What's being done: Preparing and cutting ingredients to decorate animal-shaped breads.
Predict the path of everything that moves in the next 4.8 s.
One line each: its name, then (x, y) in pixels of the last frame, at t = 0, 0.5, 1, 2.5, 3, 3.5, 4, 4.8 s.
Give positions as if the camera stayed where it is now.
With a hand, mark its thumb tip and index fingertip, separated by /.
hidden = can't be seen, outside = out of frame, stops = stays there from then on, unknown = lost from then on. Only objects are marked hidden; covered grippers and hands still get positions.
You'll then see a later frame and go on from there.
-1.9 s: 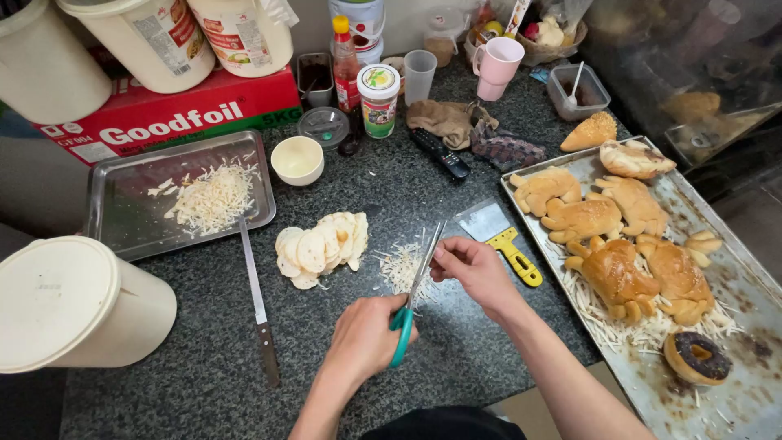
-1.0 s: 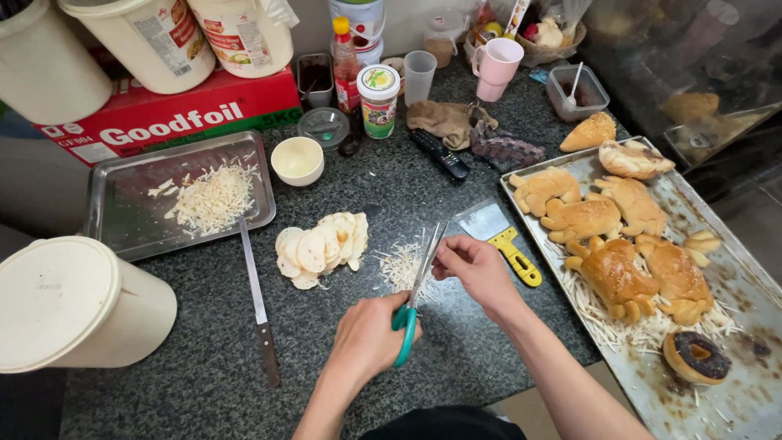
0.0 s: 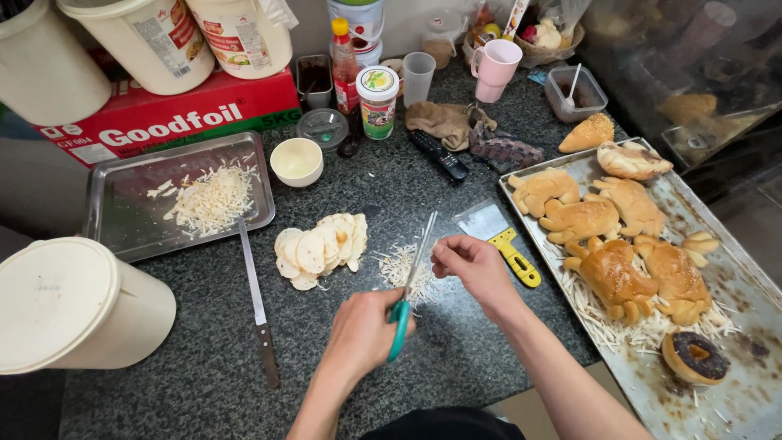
teal-handled scissors: (404, 297) (410, 303) (409, 304) (382, 288) (380, 286) (365, 291) (290, 292) (294, 293)
left hand: (405, 325)/(409, 312) (412, 331)/(410, 324) (410, 333)/(410, 333) (361, 299)/(359, 272) (360, 304)/(359, 267) (353, 312)/(348, 283) (307, 313)/(287, 298) (309, 313)/(292, 298)
right hand: (439, 250)/(433, 254) (441, 250)/(434, 255) (437, 254)/(431, 259) (446, 247)/(445, 228) (418, 277)/(426, 232) (434, 257)/(440, 255) (341, 237)/(339, 222) (343, 232)/(342, 226)

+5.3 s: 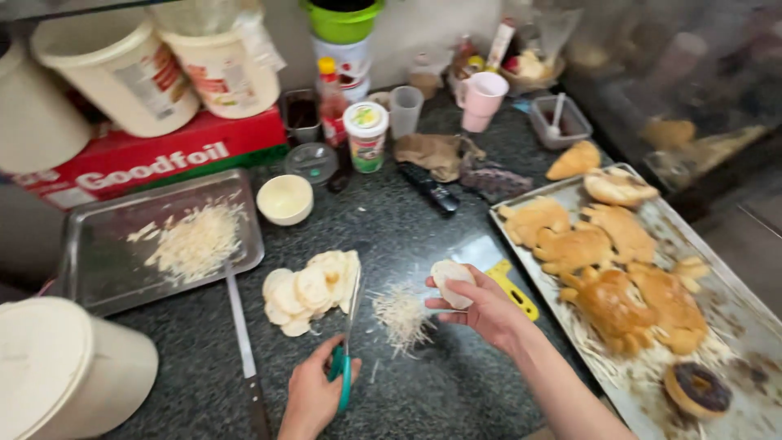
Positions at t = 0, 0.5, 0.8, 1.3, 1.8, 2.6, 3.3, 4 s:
teal-handled scissors: (347, 336) (412, 335) (413, 334) (410, 335) (408, 338) (408, 341) (401, 341) (324, 344)
small stack of round white slices: (453, 284) (466, 297) (458, 301) (453, 302) (449, 302) (448, 303) (450, 306) (456, 305)
left hand: (357, 368)/(340, 344) (414, 366)/(409, 336) (415, 364)/(408, 335) (411, 367)/(405, 336) (407, 372)/(416, 359) (407, 377)/(410, 366) (402, 377)/(393, 342) (344, 368)/(314, 348)
right hand: (452, 283)/(442, 271) (454, 293)/(449, 287) (447, 295)/(443, 294) (441, 296)/(438, 298) (436, 296)/(432, 296) (436, 298)/(431, 298) (439, 298)/(436, 296) (449, 296)/(444, 295)

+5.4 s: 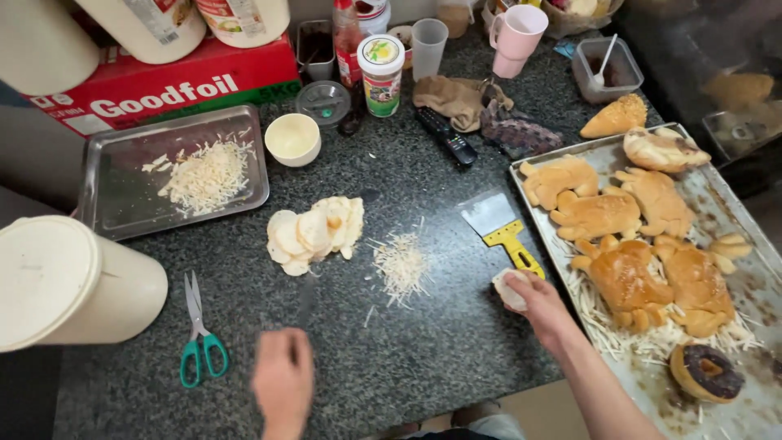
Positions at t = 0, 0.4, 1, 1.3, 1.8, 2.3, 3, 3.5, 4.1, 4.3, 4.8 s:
long knife with dark handle: (304, 312) (367, 314) (446, 317) (396, 287) (385, 323) (402, 306) (421, 304) (421, 300) (417, 320) (409, 335) (420, 312)
small stack of round white slices: (511, 290) (519, 302) (516, 307) (508, 309) (469, 297) (445, 253) stops
small pile of white shreds: (401, 264) (401, 264) (392, 248) (387, 249) (392, 243) stops
left hand: (300, 340)/(297, 340) (388, 366)/(388, 359) (411, 337)/(409, 336) (378, 308)/(376, 301) (361, 347)/(356, 336) (396, 349)/(392, 345) (415, 347)/(405, 354) (415, 342)/(407, 352) (410, 366)/(403, 375) (398, 390)/(387, 395) (412, 357)/(403, 365)
right hand: (512, 279)/(506, 276) (519, 291)/(508, 285) (513, 296)/(503, 290) (506, 299)/(500, 292) (466, 298)/(470, 286) (440, 263)/(444, 241) (437, 255)/(437, 242) stops

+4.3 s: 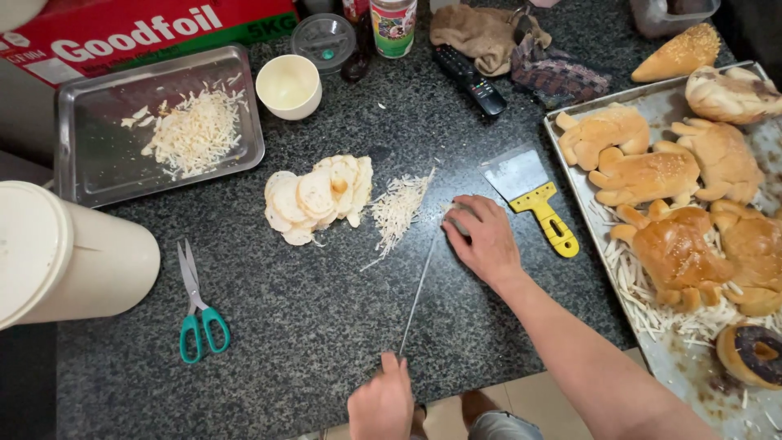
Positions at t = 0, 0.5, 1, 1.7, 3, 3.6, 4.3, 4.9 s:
long knife with dark handle: (412, 315) (425, 296) (424, 289) (422, 299) (426, 294) (418, 292) (431, 285) (428, 301)
left hand: (399, 366)/(387, 372) (415, 337)/(405, 345) (416, 330)/(407, 340) (414, 342)/(405, 347) (420, 333)/(410, 340) (412, 335)/(402, 344) (424, 324)/(414, 329) (420, 343)/(411, 348)

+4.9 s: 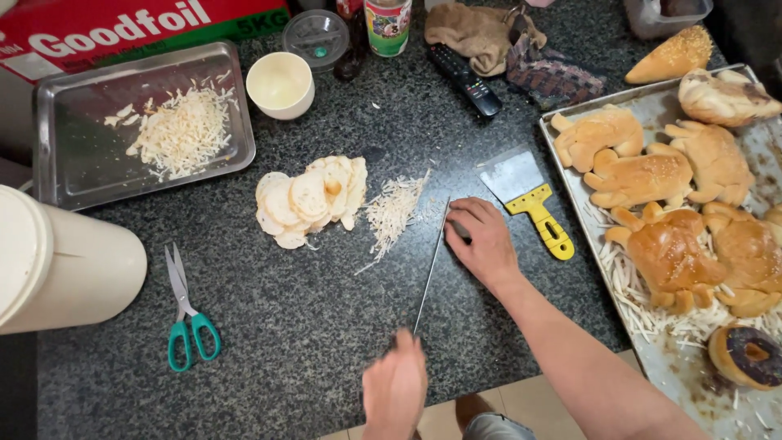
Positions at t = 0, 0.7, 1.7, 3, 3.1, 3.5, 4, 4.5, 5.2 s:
long knife with dark handle: (423, 302) (423, 292) (419, 310) (425, 287) (427, 280) (427, 287) (418, 312) (417, 296) (424, 294)
left hand: (415, 344)/(405, 349) (413, 334)/(402, 342) (413, 355)/(400, 362) (416, 322)/(405, 331) (420, 317)/(410, 325) (420, 325)/(409, 334) (407, 361)/(395, 362) (410, 336)/(398, 343) (415, 335)/(406, 344)

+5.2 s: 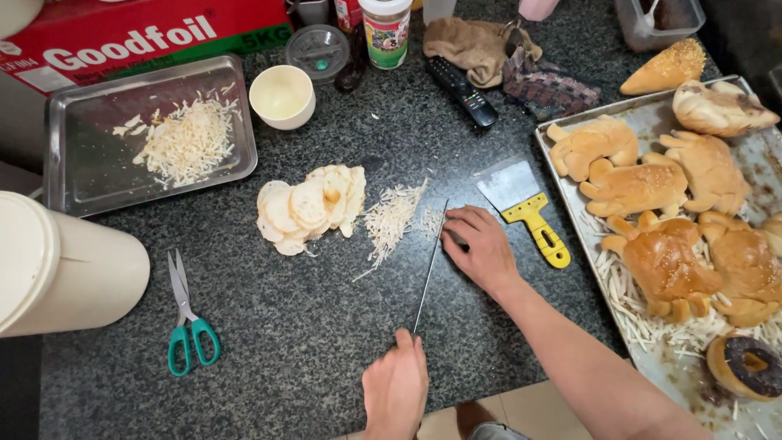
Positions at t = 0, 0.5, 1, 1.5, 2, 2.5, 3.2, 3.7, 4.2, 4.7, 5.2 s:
teal-handled scissors: (186, 313) (186, 313) (186, 313) (186, 313) (186, 313) (186, 313) (186, 313) (186, 313) (186, 313) (186, 313) (145, 333)
long knife with dark handle: (423, 302) (423, 304) (425, 305) (416, 315) (424, 302) (423, 304) (422, 318) (401, 303) (363, 306) (407, 307) (398, 303)
small stack of round white slices: (456, 237) (454, 236) (455, 237) (455, 237) (455, 237) (457, 237) (458, 237) (462, 224) (466, 243) (495, 209) (444, 194)
left hand: (414, 343)/(406, 353) (418, 349)/(407, 357) (418, 346)/(410, 357) (409, 360)/(399, 369) (417, 345)/(407, 353) (417, 350)/(406, 356) (415, 364)/(404, 370) (385, 356)/(373, 355) (340, 356)/(332, 347) (369, 349)/(368, 336) (199, 328)/(192, 320)
right hand: (445, 236)/(446, 225) (444, 235)/(445, 226) (445, 236)/(446, 227) (445, 236)/(447, 229) (446, 236)/(446, 227) (446, 234)/(446, 226) (447, 234)/(448, 226) (451, 230)/(465, 209) (471, 241)/(476, 235) (500, 201)/(491, 190) (444, 197)/(438, 187)

